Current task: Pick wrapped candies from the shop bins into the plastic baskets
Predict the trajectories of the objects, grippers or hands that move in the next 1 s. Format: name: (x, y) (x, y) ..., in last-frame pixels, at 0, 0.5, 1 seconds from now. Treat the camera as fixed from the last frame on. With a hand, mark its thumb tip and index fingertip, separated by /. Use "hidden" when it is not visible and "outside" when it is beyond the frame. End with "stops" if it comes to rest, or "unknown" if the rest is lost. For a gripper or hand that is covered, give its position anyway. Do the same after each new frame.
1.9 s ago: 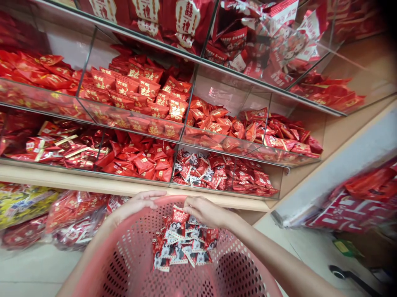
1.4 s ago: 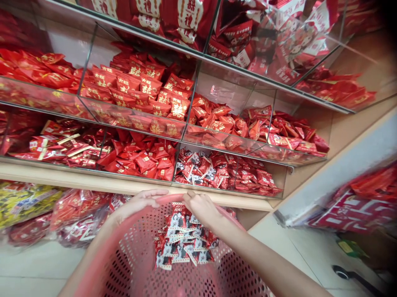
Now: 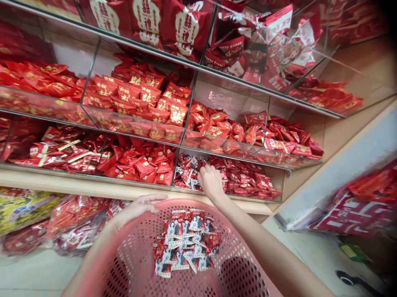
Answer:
red candy packet with couple picture: hidden (211, 178) (199, 190)
right hand: (200, 172)/(201, 174) (220, 169)/(218, 173) (212, 184)/(210, 189)

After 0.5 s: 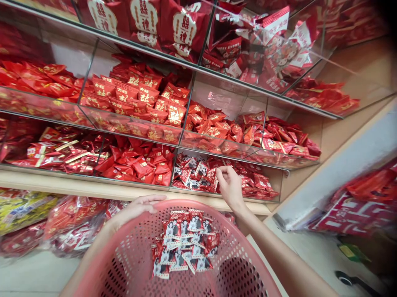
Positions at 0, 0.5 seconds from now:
red candy packet with couple picture: (210, 179) (198, 191)
right hand: (218, 170)/(217, 174) (211, 184)/(209, 189)

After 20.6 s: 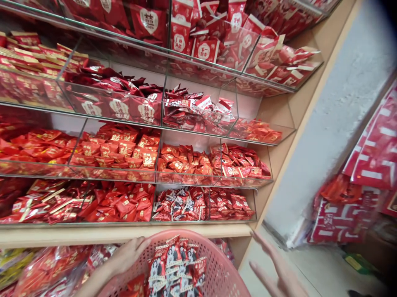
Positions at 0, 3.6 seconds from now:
pink perforated plastic basket: (177, 276) (163, 264)
right hand: (250, 248)/(247, 220) (157, 200)/(160, 205)

